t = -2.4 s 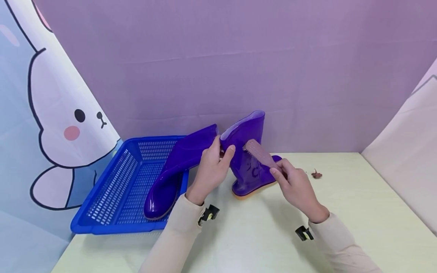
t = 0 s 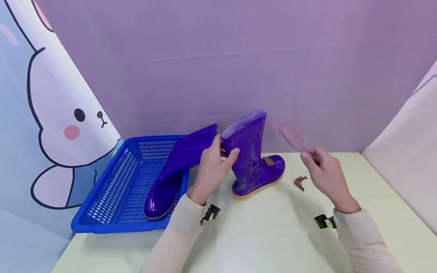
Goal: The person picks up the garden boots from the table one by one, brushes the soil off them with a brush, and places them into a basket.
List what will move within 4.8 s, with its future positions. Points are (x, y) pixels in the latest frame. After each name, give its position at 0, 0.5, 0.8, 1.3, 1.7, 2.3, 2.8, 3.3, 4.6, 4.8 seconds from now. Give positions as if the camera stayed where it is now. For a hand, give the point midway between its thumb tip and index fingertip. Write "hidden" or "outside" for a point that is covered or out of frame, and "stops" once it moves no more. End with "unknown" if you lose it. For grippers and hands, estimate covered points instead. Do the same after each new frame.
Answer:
pink cleaning brush: (295, 140) (295, 147) (287, 156) (274, 168) (277, 167) (282, 163) (279, 167) (279, 163) (274, 167) (278, 166)
left hand: (232, 144) (239, 152) (235, 154) (235, 146) (234, 145) stops
right hand: (302, 156) (301, 161) (295, 167) (283, 179) (286, 181) (288, 175) (288, 179) (287, 175) (282, 181) (286, 179)

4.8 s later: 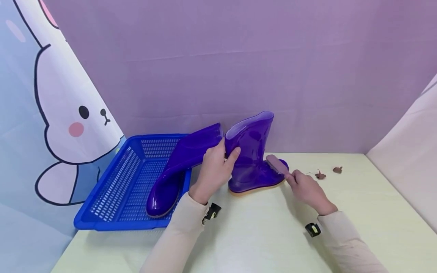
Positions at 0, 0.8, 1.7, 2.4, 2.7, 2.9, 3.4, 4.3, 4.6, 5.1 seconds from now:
pink cleaning brush: (280, 167) (277, 168) (277, 165) (291, 162) (279, 164) (277, 167) (290, 161) (286, 165) (294, 161) (279, 167)
right hand: (288, 181) (284, 182) (285, 179) (296, 176) (287, 178) (285, 181) (295, 175) (296, 179) (300, 175) (287, 180)

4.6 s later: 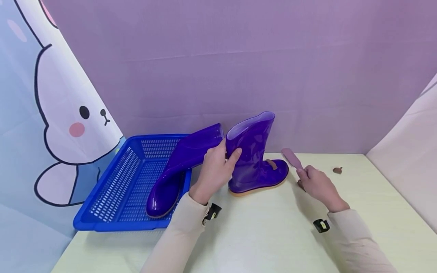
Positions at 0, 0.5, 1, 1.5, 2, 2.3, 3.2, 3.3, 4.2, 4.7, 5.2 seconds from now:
pink cleaning brush: (294, 161) (279, 167) (283, 166) (289, 161) (280, 167) (294, 157) (281, 165) (292, 160) (281, 164) (287, 163) (286, 160)
right hand: (299, 175) (286, 180) (292, 179) (294, 175) (288, 178) (298, 171) (291, 176) (297, 175) (291, 178) (296, 176) (295, 173)

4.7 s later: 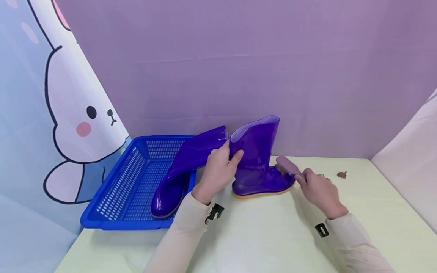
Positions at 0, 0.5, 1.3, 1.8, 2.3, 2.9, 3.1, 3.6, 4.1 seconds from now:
pink cleaning brush: (290, 167) (290, 163) (291, 167) (289, 164) (288, 170) (308, 161) (308, 161) (286, 171) (290, 168)
right hand: (300, 180) (298, 177) (301, 181) (299, 178) (298, 184) (313, 177) (313, 176) (295, 186) (301, 182)

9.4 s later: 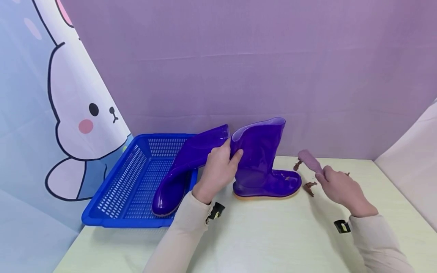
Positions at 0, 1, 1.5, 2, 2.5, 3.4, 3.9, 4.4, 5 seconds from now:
pink cleaning brush: hidden (304, 170) (302, 181) (296, 181) (309, 171) (299, 181) (304, 168) (300, 170) (295, 172)

